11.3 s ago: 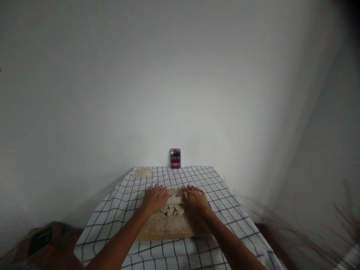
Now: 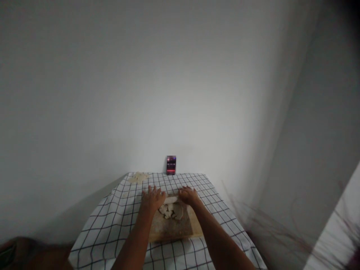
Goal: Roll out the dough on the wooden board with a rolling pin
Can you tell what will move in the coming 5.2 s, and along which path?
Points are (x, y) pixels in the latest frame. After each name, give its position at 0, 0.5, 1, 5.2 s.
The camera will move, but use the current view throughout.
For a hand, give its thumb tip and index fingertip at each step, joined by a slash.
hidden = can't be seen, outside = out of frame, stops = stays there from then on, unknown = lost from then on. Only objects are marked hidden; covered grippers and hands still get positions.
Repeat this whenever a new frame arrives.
light wooden rolling pin: (172, 200) (172, 203) (172, 211) (171, 212)
left hand: (163, 196)/(162, 192) (163, 199)/(162, 194) (163, 209)/(164, 204) (163, 220)/(164, 208)

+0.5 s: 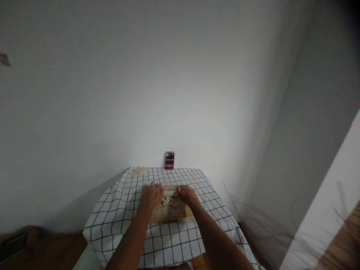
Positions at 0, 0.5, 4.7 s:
light wooden rolling pin: (170, 193) (169, 199) (168, 200)
left hand: (161, 189)/(161, 186) (161, 197)/(162, 194) (161, 206)/(162, 197)

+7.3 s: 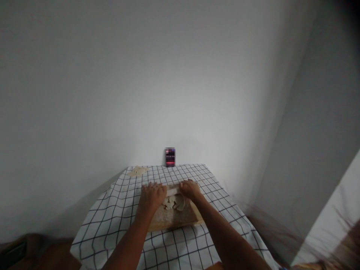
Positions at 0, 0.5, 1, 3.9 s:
light wooden rolling pin: (173, 192) (173, 198) (173, 210) (177, 204)
right hand: (181, 184)/(182, 188) (183, 192)/(183, 196) (186, 202)/(184, 205) (189, 201)/(187, 196)

